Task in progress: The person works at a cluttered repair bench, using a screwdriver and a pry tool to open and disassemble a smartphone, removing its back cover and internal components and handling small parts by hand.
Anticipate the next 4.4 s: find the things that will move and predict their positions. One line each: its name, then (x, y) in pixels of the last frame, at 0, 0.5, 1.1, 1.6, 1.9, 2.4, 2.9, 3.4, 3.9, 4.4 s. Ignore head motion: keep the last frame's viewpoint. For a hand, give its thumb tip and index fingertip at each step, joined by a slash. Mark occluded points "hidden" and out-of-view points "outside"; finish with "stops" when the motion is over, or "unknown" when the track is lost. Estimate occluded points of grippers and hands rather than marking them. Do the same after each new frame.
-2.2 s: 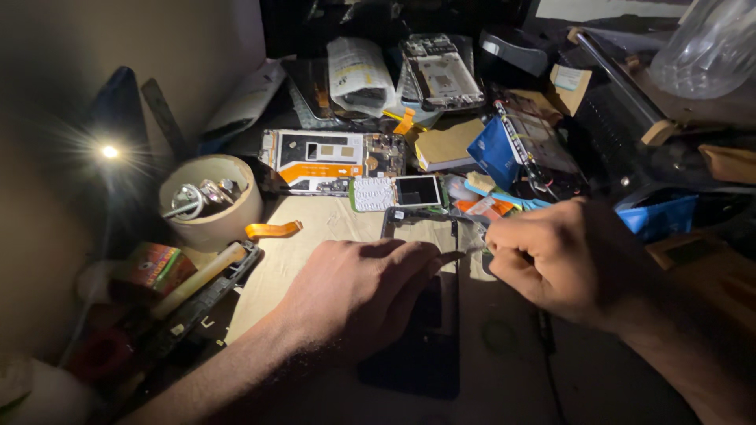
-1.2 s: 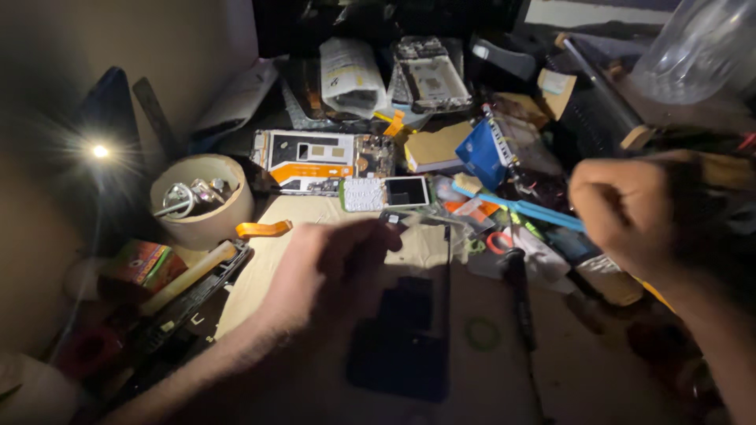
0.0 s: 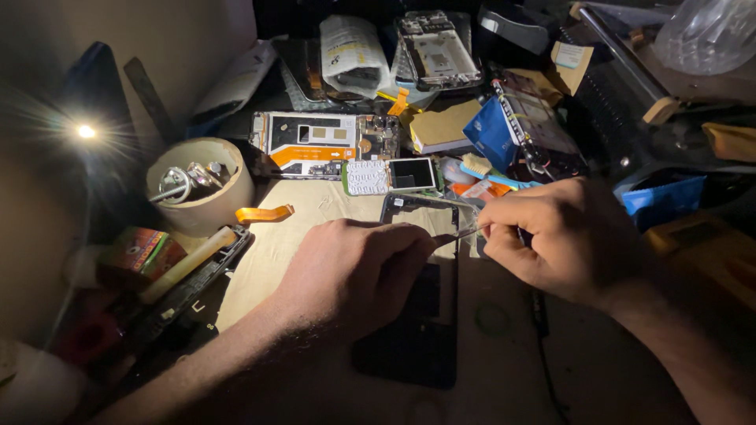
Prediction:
metal tweezers: (449, 238) (429, 233) (429, 238) (428, 243) (430, 245) (446, 238) (478, 198) (492, 192) (504, 183) (503, 185)
small white tissue wad: (482, 231) (516, 221) (551, 232) (541, 228) (532, 236) (535, 231) (551, 249) hidden hidden hidden
left hand: (421, 256)/(424, 254) (414, 242)/(419, 241) (427, 255)/(424, 234) (430, 262)/(426, 236) (428, 264)/(432, 234) (426, 261)/(427, 232) (425, 241)/(426, 219) (433, 255)/(434, 225) (421, 242)/(421, 230) (421, 239)/(407, 237)
right hand: (498, 229)/(498, 227) (546, 197)/(543, 204) (506, 236)/(476, 219) (490, 235)/(470, 224) (467, 265)/(458, 233) (478, 250)/(476, 231) (541, 183)/(530, 177) (501, 203)/(472, 201) (533, 174)/(507, 180) (534, 166)/(510, 180)

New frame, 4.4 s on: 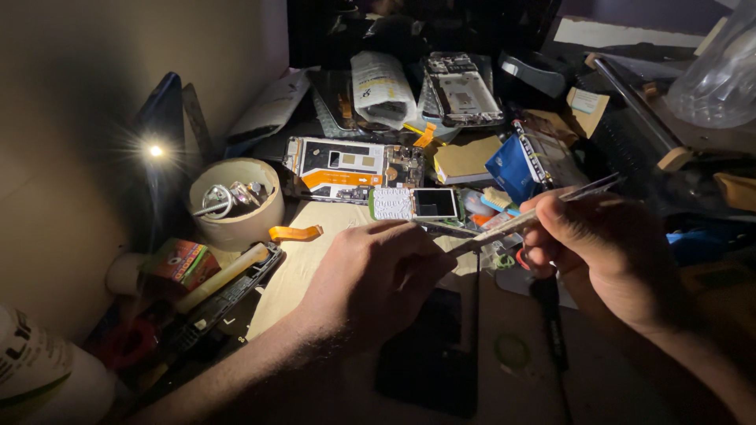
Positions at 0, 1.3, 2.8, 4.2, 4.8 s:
metal tweezers: (526, 220) (526, 247) (504, 227) (487, 239) (485, 241)
black phone frame: (432, 327) (432, 327) (411, 314) (409, 326) (410, 325)
left hand: (446, 267)/(431, 265) (390, 243)/(391, 214) (424, 311)/(428, 302) (447, 350)/(454, 304) (446, 345)/(454, 303)
right hand: (555, 203)/(530, 214) (504, 261)/(512, 261) (506, 247)/(503, 238) (494, 262)/(491, 258) (493, 264)/(493, 259)

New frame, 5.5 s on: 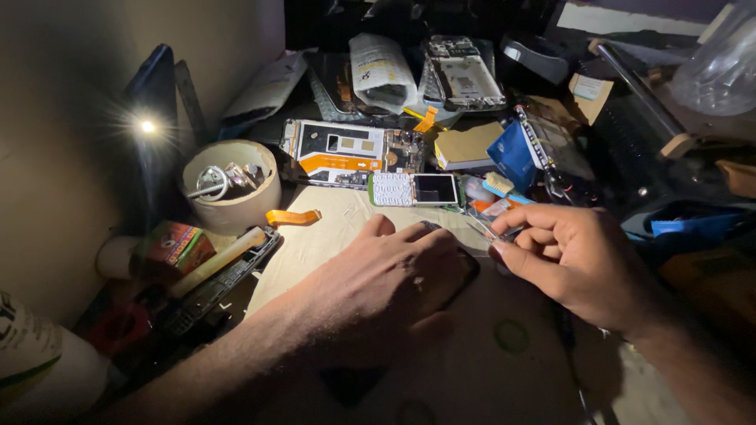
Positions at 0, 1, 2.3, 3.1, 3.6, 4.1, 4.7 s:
black phone frame: (404, 313) (404, 312) (399, 308) (394, 309) (395, 309) (388, 311) (389, 311)
left hand: (444, 332)/(444, 286) (456, 308)/(456, 277) (432, 265)/(416, 261) (412, 273)/(402, 269) (419, 273)/(403, 275) (391, 283)/(397, 255) (407, 280)/(413, 263)
right hand: (499, 253)/(494, 244) (501, 258)/(490, 241) (489, 261)/(484, 245) (488, 264)/(483, 239) (488, 261)/(486, 243) (499, 263)/(485, 246) (500, 259)/(491, 245)

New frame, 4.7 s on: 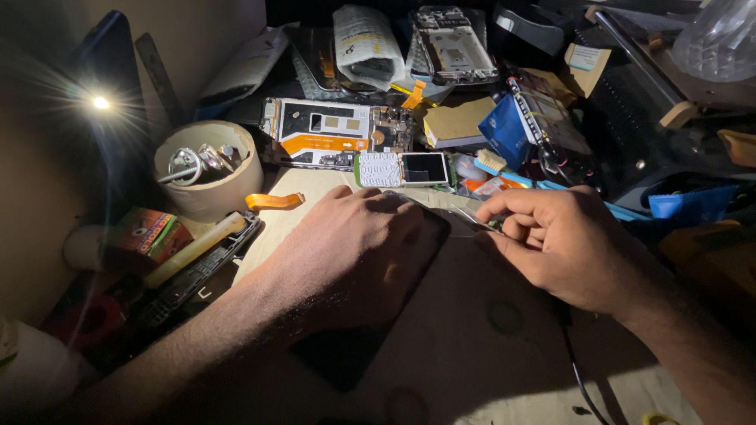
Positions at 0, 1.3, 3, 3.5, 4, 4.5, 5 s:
metal tweezers: (475, 221) (474, 222) hidden hidden hidden (502, 186) (469, 212)
black phone frame: (378, 297) (378, 300) hidden hidden hidden (388, 256) (388, 256)
translucent plastic film: hidden hidden hidden hidden hidden (491, 237) (446, 223)
left hand: (396, 265)/(402, 247) (416, 269)/(401, 263) unknown

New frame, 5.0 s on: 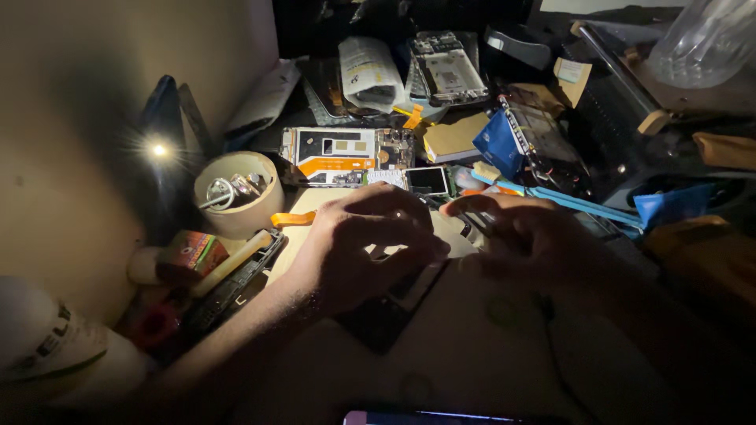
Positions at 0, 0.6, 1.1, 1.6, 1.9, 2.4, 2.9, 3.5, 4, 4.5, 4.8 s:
metal tweezers: (476, 224) (472, 246) (479, 245) (498, 219) (493, 224) (483, 230) (482, 237) (490, 236) (497, 227) (494, 228) (491, 226)
translucent plastic film: (455, 236) (457, 262) (462, 265) (474, 237) (474, 239) (467, 247) (460, 250) (468, 250) (471, 245) (471, 249) (464, 248)
left hand: (434, 258)/(430, 247) (416, 294)/(444, 277) (427, 287)/(450, 262) (441, 273)/(445, 211) (439, 270)/(448, 208) (439, 270)/(445, 223) (435, 272)/(430, 227) (433, 270)/(434, 241) (433, 264)/(437, 247) (435, 268)/(434, 256) (429, 268)/(426, 260)
right hand: (472, 266)/(450, 222) (458, 297)/(451, 246) (452, 307)/(455, 248) (457, 275)/(467, 198) (459, 272)/(464, 200) (458, 283)/(466, 221) (456, 290)/(457, 215) (458, 272)/(480, 245) (468, 256)/(477, 231) (466, 261)/(476, 237) (464, 268)/(461, 229)

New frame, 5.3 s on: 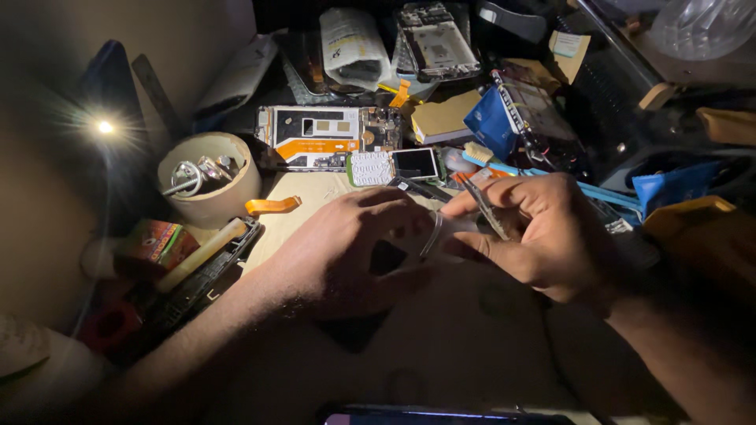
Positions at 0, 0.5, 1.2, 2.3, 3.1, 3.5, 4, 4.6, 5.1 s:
metal tweezers: (482, 207) (470, 212) (468, 224) (459, 235) (468, 231) (469, 219) (481, 198) (471, 190) (474, 203)
translucent plastic film: (439, 236) (441, 241) (435, 241) (428, 245) (423, 244) (429, 234) (425, 229) (428, 206) (428, 210)
left hand: (419, 275)/(425, 233) (421, 264)/(412, 245) (417, 269)/(411, 259) (405, 265)/(403, 259) (411, 262)/(407, 255) (411, 256)/(405, 249) (409, 255)/(402, 240) (408, 230)/(408, 204) (412, 237)/(428, 181)
right hand: (460, 242)/(451, 220) (493, 250)/(530, 250) (501, 261)/(455, 235) (493, 269)/(500, 253) (463, 245)/(453, 235) (461, 247)/(465, 238) (474, 236)/(450, 225) (454, 210)/(438, 204) (480, 245)/(435, 185)

